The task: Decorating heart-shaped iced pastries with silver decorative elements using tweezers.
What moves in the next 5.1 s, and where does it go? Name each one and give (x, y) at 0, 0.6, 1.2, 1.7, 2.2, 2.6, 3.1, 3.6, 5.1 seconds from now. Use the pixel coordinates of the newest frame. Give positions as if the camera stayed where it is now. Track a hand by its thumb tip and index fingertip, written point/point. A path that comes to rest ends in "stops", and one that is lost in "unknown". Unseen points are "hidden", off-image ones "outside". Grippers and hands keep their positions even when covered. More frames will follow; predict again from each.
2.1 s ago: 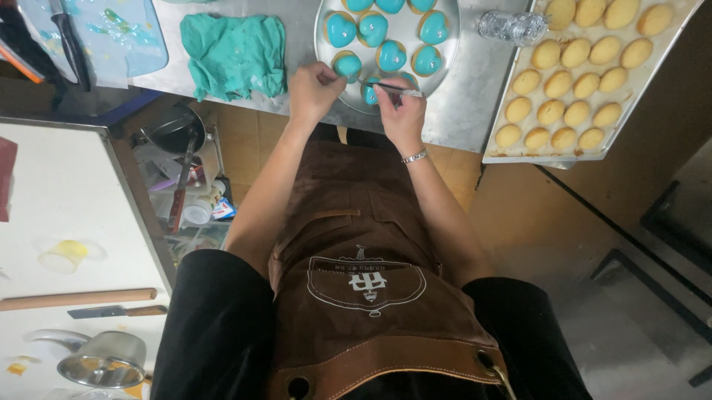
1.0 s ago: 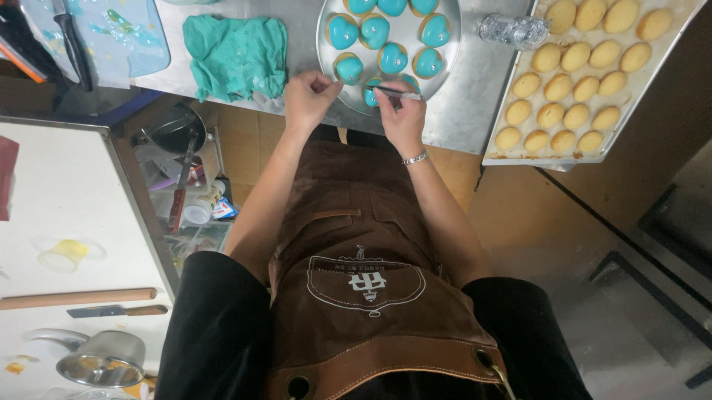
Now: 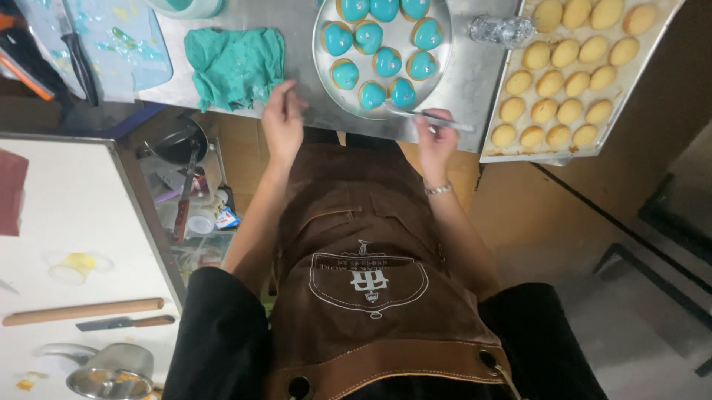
round metal tray of blue heart pastries: (382, 50) (382, 50) (382, 50) (382, 50) (383, 39) (415, 38) (427, 18) (320, 50) (297, 73)
metal tweezers: (432, 119) (383, 143) (257, 47) (261, 36) (261, 36) (261, 36) hidden hidden hidden
clear jar of silver leaf: (502, 30) (502, 30) (502, 30) (502, 30) (502, 30) (502, 30) (502, 30) (524, 29) (520, 40)
left hand: (293, 92)/(297, 90) (358, 131)/(367, 127) (270, 48)/(261, 44) (287, 39)/(289, 30) (292, 5)/(324, 4) (280, 12)/outside (301, 7)/outside (206, 93)/(246, 39) (197, 133)/(227, 74)
right hand: (415, 117)/(422, 113) (378, 134)/(383, 120) (402, 148)/(402, 149) (441, 132)/(436, 130) (459, 60)/(445, 42) (550, 72)/(516, 27) (594, 57)/(573, 13) (494, 37)/(544, 7) (539, 53)/(542, 35)

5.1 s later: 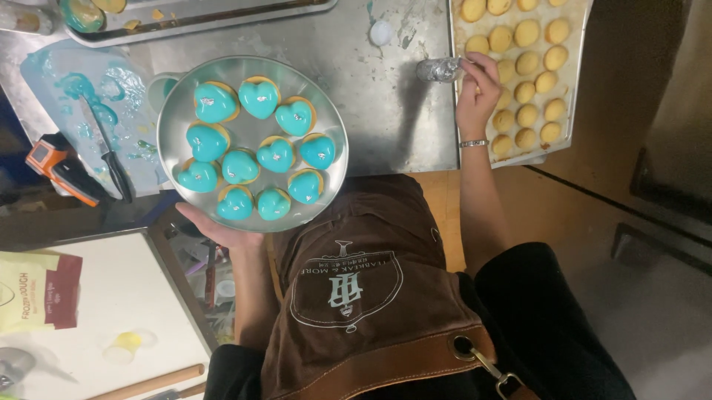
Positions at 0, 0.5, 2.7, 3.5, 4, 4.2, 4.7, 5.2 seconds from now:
round metal tray of blue heart pastries: (253, 144) (254, 144) (228, 162) (257, 151) (262, 147) (283, 139) (314, 94) (310, 87)
left hand: (176, 207)/(197, 158) (177, 206)/(198, 158) (168, 235)/(182, 185) (186, 207)/(204, 163) (188, 199)/(206, 158) (205, 180)/(225, 143) (254, 114)/(282, 91) (248, 107)/(281, 83)

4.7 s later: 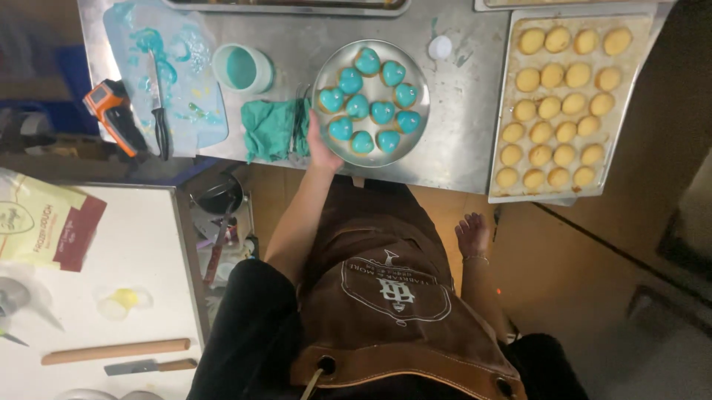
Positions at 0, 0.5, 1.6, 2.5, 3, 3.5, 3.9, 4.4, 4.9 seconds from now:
round metal tray of blue heart pastries: (370, 103) (366, 97) (200, 222) (121, 239) (100, 217) (118, 280) stops
left hand: (309, 109)/(338, 95) (305, 102)/(339, 88) (183, 270)/(197, 233) (152, 281)/(148, 252) (141, 253)/(154, 226) (223, 178)/(217, 170) (274, 103)/(267, 104) (306, 91)/(296, 108) (342, 110)/(325, 70)
right hand: (481, 212)/(474, 213) (487, 208)/(477, 209) (397, 187)/(407, 193) (391, 170)/(402, 178) (394, 161)/(400, 172) (380, 169)/(389, 179) (396, 148)/(402, 152) (394, 131)/(398, 137) (376, 72)/(340, 63)

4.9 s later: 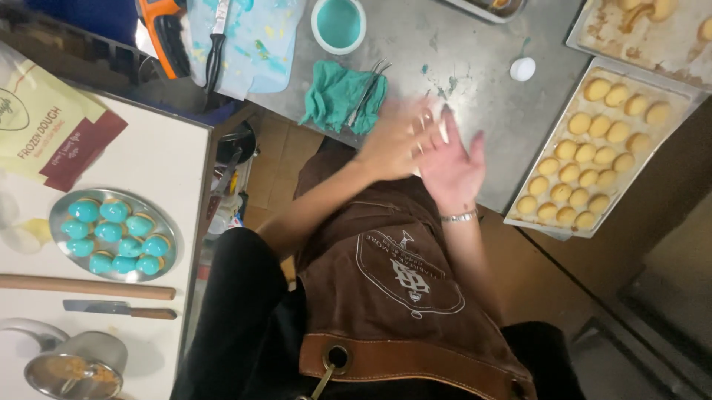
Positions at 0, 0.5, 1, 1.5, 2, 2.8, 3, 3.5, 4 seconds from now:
white cup of blue glaze: (338, 23) (347, 17) (356, 55) (354, 25) (361, 16) stops
orange and black infrared thermometer: (164, 30) (164, 30) (164, 30) (164, 30) (159, 6) (284, 28) (311, 30) (342, 18) (361, 33)
left hand: (430, 150)/(434, 111) (365, 41)/outside (376, 71)/(332, 15) (373, 54)/(334, 1) (175, 33)/(130, 24) (295, 62)/(252, 22) (324, 65)/(288, 24) (361, 57)/(330, 19) (373, 66)/(343, 27)
right hand: (480, 130)/(446, 107) (507, 162)/(479, 146) (499, 154)/(475, 141) (496, 156)/(473, 144) (483, 152)/(461, 142) (468, 151)/(449, 143) stops

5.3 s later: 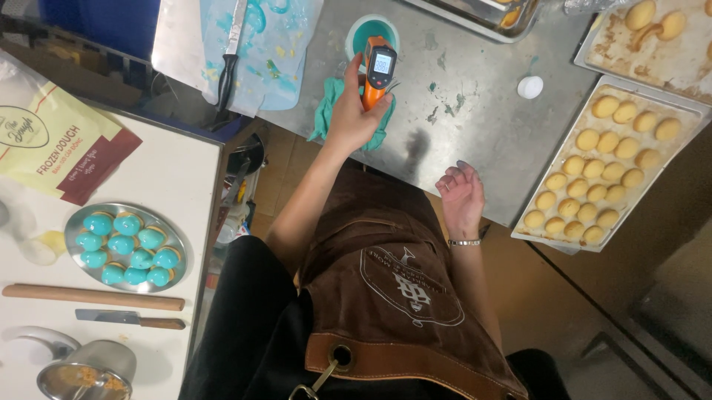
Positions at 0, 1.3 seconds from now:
white cup of blue glaze: (372, 38) (381, 62)
orange and black infrared thermometer: (378, 71) (213, 57)
left hand: (389, 97)/(357, 53) (241, 85)/(190, 47)
right hand: (477, 172)/(459, 164) (372, 100)/(409, 41)

